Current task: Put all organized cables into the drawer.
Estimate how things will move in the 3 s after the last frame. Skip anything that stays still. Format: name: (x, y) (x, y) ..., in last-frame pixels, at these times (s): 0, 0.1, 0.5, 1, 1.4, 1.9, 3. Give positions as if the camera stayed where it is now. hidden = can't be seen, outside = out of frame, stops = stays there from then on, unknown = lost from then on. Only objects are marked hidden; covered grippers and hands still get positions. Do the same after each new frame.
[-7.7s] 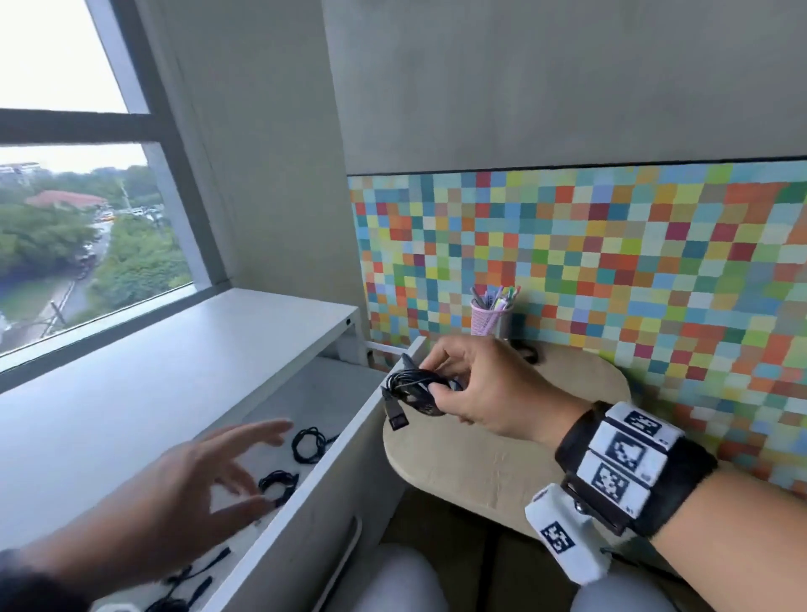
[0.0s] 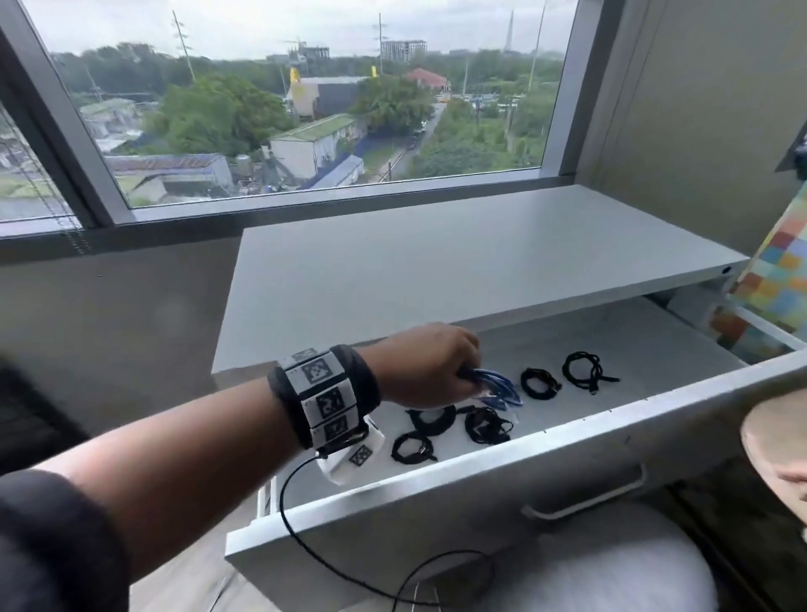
white drawer: (567, 461) (567, 461) (567, 461) (567, 461) (567, 461) hidden (547, 377)

